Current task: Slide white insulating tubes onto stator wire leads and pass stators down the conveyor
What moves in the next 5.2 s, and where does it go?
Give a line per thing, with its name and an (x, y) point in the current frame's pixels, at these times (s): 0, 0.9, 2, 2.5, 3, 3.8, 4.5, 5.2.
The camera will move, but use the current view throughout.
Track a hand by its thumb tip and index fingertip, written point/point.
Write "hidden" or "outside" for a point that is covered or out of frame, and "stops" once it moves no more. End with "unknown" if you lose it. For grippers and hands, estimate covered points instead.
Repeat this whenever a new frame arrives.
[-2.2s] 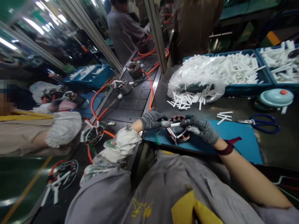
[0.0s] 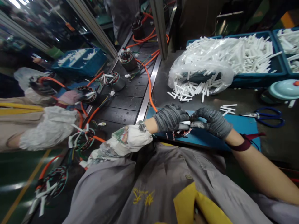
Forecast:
stator with orange cable: (181, 124) (174, 119) hidden (173, 116) (174, 117) (173, 118) (173, 119) (178, 125)
white insulating tube: hidden (185, 100) (187, 120) (191, 116) (191, 116) (190, 117) (191, 119) (200, 131)
white insulating tube: hidden hidden hidden hidden (206, 98) (186, 130) (182, 133) (194, 141)
left hand: (185, 127)/(186, 118) (172, 132)/(172, 121) unknown
right hand: (192, 124)/(193, 120) (187, 101)/(188, 100) (191, 116)/(193, 124) (190, 102)/(187, 102) (201, 102)/(203, 97) (188, 133)/(184, 134) (181, 128)/(180, 139) (210, 137)/(206, 134)

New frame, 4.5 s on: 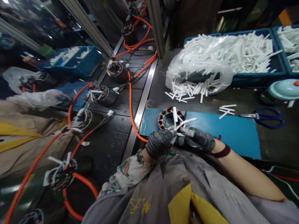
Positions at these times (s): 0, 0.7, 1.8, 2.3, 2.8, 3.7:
stator with orange cable: (171, 122) (177, 128) (113, 131) (65, 183) stops
stator with orange cable: (117, 70) (117, 70) (117, 70) (117, 70) (103, 75) (108, 99)
white insulating tube: (190, 120) (199, 132) (121, 123) hidden hidden hidden
white insulating tube: (181, 135) (193, 142) (120, 133) hidden hidden hidden
left hand: (174, 136)/(175, 132) (180, 140)/(183, 134) (121, 135)/(119, 130) (126, 118)/(126, 111) (133, 78)/(128, 71) (118, 95)/(116, 96)
right hand: (180, 130)/(179, 142) (210, 138)/(206, 135) (207, 140)/(202, 135) (207, 139)/(202, 135) (204, 138)/(201, 134) (205, 138)/(200, 133)

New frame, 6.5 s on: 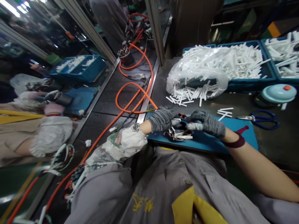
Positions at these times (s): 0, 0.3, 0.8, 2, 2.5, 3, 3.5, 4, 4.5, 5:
stator with orange cable: (179, 128) (179, 128) (181, 128) (179, 127) (179, 128) (181, 128) (181, 129) (178, 127) (172, 127) (172, 127)
left hand: (179, 121)/(175, 119) (178, 119)/(174, 118) (178, 122)/(176, 118) (178, 125)/(177, 123) (183, 128)/(180, 125) (192, 130)/(185, 127) (191, 130)/(185, 126) (162, 128)/(170, 121) (173, 142)/(170, 133) (172, 135)/(171, 133)
right hand: (186, 126)/(185, 126) (180, 125)/(184, 125) (183, 124)/(179, 125) (183, 128)/(181, 129) (181, 128)/(181, 127) (193, 127)/(190, 125) (192, 126)/(191, 126) (185, 136)/(188, 132) (184, 110)/(183, 109) (200, 122)/(199, 121)

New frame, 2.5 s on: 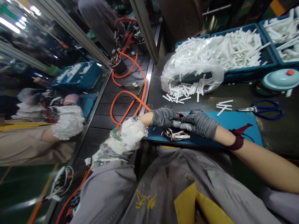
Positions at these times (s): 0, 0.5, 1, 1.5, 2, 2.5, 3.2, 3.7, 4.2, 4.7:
stator with orange cable: (177, 126) (179, 127) (179, 127) (177, 126) (170, 126) (169, 126) (171, 126) stops
white insulating tube: hidden hidden hidden hidden hidden (195, 119) (183, 125) (186, 128) (179, 131) (187, 126)
left hand: (181, 126)/(178, 124) (190, 128)/(184, 124) (189, 128)/(184, 123) (160, 128)/(168, 121) (172, 141)/(169, 132) (170, 134)/(169, 132) (175, 136)/(175, 129) (172, 137)/(178, 131) (171, 138)/(176, 130) (168, 142)/(171, 130)
right hand: (179, 126)/(180, 125) (190, 125)/(187, 123) (189, 123)/(189, 123) (184, 134)/(188, 130) (182, 107)/(182, 106) (198, 119)/(197, 117) (183, 128)/(180, 127) (186, 130)/(186, 128) (181, 128)/(179, 130) (188, 105)/(187, 102)

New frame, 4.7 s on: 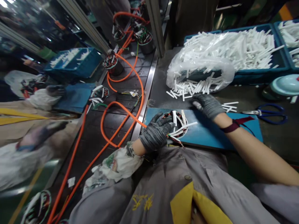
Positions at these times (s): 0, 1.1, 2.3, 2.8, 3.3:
stator with orange cable: (174, 125) (174, 115) (174, 116) (174, 116) hidden
white insulating tube: (191, 124) (187, 106) (188, 109) (189, 109) hidden
white insulating tube: (188, 97) (187, 129) (182, 131) (187, 131) hidden
left hand: (170, 139)/(174, 128) (179, 128)/(182, 125) (176, 128)/(180, 126) (179, 132)/(174, 119) unknown
right hand: (192, 103)/(191, 100) (198, 134)/(192, 128) (184, 127)/(185, 141) (211, 121)/(202, 122) (205, 128)/(203, 124)

